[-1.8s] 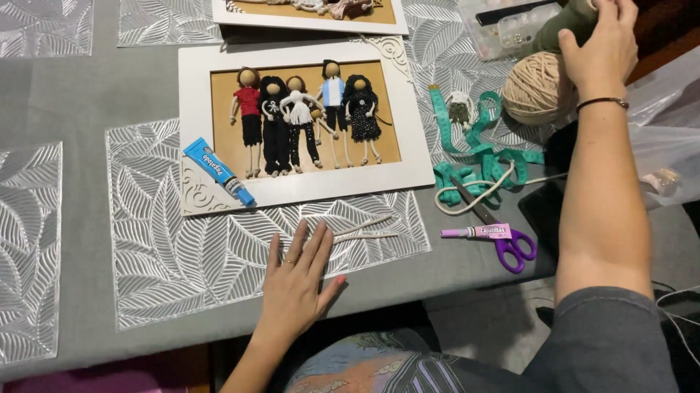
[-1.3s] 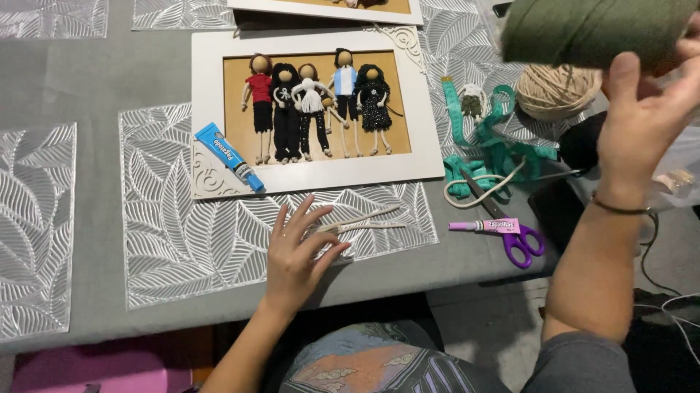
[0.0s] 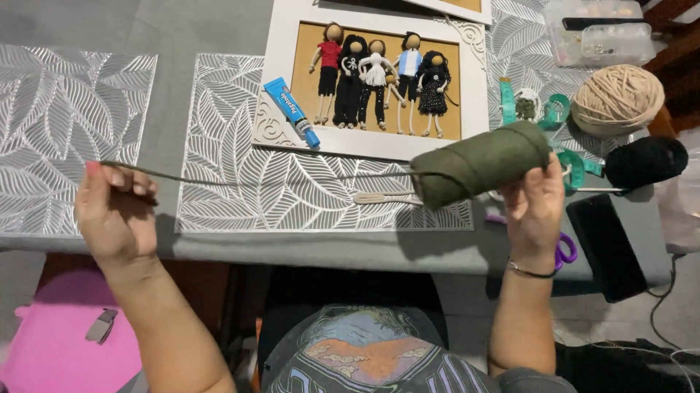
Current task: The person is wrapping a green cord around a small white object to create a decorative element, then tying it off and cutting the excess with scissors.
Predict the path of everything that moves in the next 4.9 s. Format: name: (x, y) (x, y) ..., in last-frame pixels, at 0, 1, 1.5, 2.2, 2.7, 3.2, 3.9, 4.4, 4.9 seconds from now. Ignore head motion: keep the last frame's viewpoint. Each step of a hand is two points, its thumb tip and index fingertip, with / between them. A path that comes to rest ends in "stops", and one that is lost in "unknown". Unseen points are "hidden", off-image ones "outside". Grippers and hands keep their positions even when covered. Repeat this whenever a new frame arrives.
olive green cord spool: (480, 165) (512, 157) (541, 157) (505, 116) stops
teal measuring tape: (558, 142) (558, 142) (558, 142) (558, 142) (558, 142) (538, 163) (521, 178) (469, 208) (392, 221)
left hand: (105, 165)/(125, 185) (229, 196)/(234, 218) unknown
right hand: (539, 170)/(537, 146) (557, 180)/(531, 162) (585, 190)/(585, 167) (517, 126)/(536, 103) (562, 165)/(562, 156) (544, 128)/(550, 122) (438, 198)/(416, 179) (392, 233)/(386, 197) (383, 206)/(374, 201)

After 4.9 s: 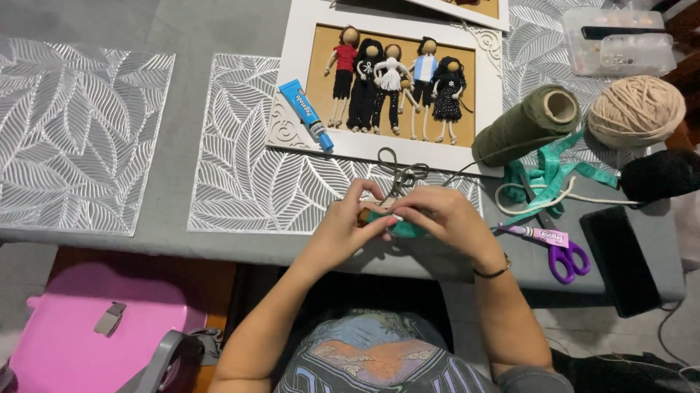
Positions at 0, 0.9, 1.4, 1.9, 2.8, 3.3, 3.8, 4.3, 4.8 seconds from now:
teal measuring tape: (410, 227) (409, 208) (405, 208) (410, 210) (422, 197) (417, 191) (410, 190) (406, 192) (338, 187)
left hand: (392, 221)/(381, 199) (405, 217)/(408, 192) (406, 221)/(408, 192) (398, 204)/(415, 191) (273, 178)/(292, 158) (189, 174)/(207, 150) (126, 181)/(143, 153) (277, 176)/(270, 144) (411, 210)/(393, 215)
right hand: (398, 211)/(389, 205) (415, 201)/(413, 197) (415, 204)/(415, 200) (413, 205)/(415, 197) (458, 193)/(447, 188) (471, 195)/(462, 188) (472, 192)/(466, 189) (437, 202)/(430, 202) (419, 206)/(414, 206)

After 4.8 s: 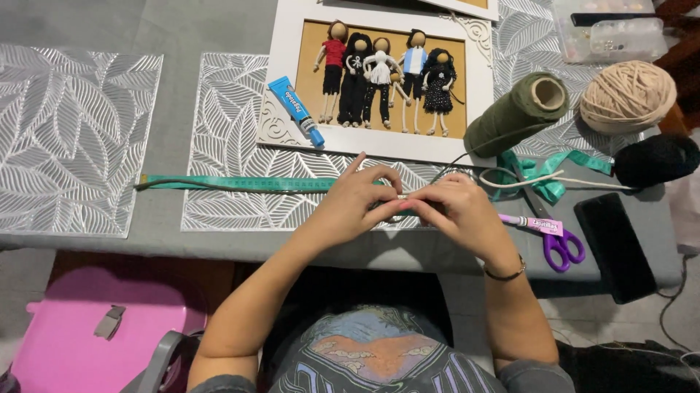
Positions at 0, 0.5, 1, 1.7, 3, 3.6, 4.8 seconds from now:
teal measuring tape: (323, 186) (404, 204) (404, 202) (402, 191) (399, 193) (398, 188) (400, 184)
left hand: (404, 206)/(386, 212) (388, 198)/(369, 212) (388, 195)/(370, 210) (402, 193)/(401, 170) (398, 198)/(391, 189) (406, 187)/(399, 185) (350, 173)/(344, 176)
right hand: (412, 202)/(408, 202) (428, 200)/(420, 197) (426, 195)/(423, 191) (414, 185)/(412, 183) (404, 189)/(400, 184) (411, 188)/(407, 184) (452, 195)/(451, 175)

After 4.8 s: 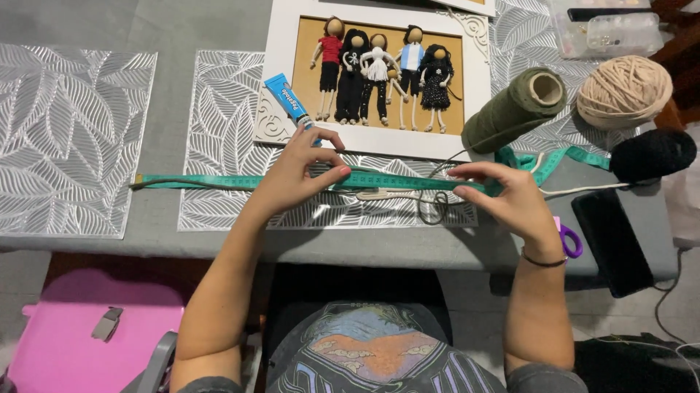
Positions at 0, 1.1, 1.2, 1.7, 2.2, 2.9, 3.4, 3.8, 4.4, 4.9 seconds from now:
teal measuring tape: (399, 181) (397, 180) (397, 180) (399, 180) (359, 173) stops
purple-handled scissors: (562, 235) (562, 235) (562, 235) (562, 235) (562, 235) (555, 228) (547, 224) (627, 243) (440, 253) (437, 244)
left hand: (349, 171)/(343, 174) (311, 171)/(304, 176) (310, 171)/(304, 176) (311, 171)/(303, 173) (451, 192)/(445, 179) (434, 199)/(432, 199) (430, 198)/(429, 199) stops
right hand: (451, 192)/(450, 171) (470, 180)/(467, 174) (471, 180)/(468, 172) (467, 179)/(466, 173) (452, 186)/(453, 184) (568, 257)/(574, 227) (551, 250)/(564, 213) (635, 281)/(655, 251) (426, 277)/(414, 277) (412, 260)/(411, 261)

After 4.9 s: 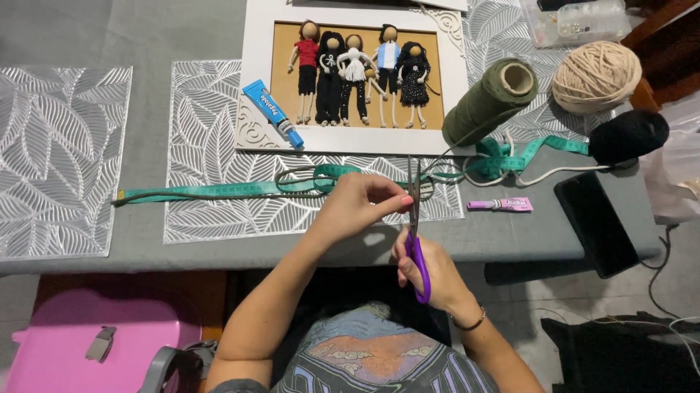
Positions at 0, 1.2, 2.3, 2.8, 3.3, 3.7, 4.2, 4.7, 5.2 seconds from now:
teal measuring tape: (337, 175) (337, 175) (337, 175) (464, 174) (495, 166) (523, 159) stops
purple-handled scissors: (415, 240) (538, 225) stops
length of olive green cord: (293, 188) (326, 191) (260, 201) (237, 217) (254, 214) (281, 216) (340, 208) (372, 186) (404, 139)
left hand: (409, 201)/(410, 199) (328, 192)/(325, 189) (333, 196)/(333, 194) (364, 206)/(370, 209) (335, 217)/(333, 214) (367, 216)/(364, 213) (248, 190)/(253, 191) (382, 208)/(379, 163) (396, 128)/(404, 139)
right hand: (397, 258)/(398, 259) (406, 188)/(400, 173) (414, 149)/(403, 116) (432, 170)/(412, 168) unknown

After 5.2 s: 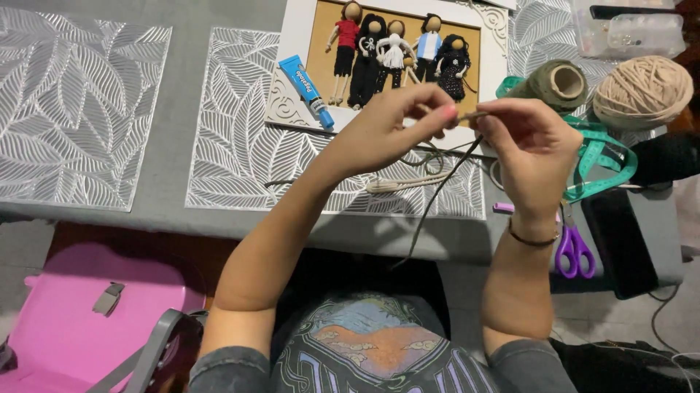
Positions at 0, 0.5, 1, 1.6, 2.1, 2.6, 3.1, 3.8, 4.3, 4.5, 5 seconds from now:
length of olive green cord: (465, 120) (444, 99) (356, 137) (380, 184) (358, 186) (358, 188) (377, 182) stops
short folded cream cord: (405, 183) (405, 183) (405, 183) (405, 183) (399, 188) (393, 186) (452, 146) (442, 198) (451, 190) stops
left hand: (457, 108)/(459, 122) (458, 30)/(485, 43) (263, 67)/(277, 86) (282, 172)/(280, 162) (290, 176)/(293, 173) (292, 183)/(293, 180) (296, 179)/(295, 174) (301, 174)/(299, 171) stops
right hand: (476, 118)/(480, 105) (446, 133)/(427, 92) (451, 176)/(447, 167) (488, 193)/(488, 177) (417, 182)/(416, 177) (412, 192)/(411, 178) (462, 166)/(465, 145) (444, 207)/(439, 192) (455, 208)/(455, 190) (453, 210)/(453, 192) (451, 211)/(450, 194)

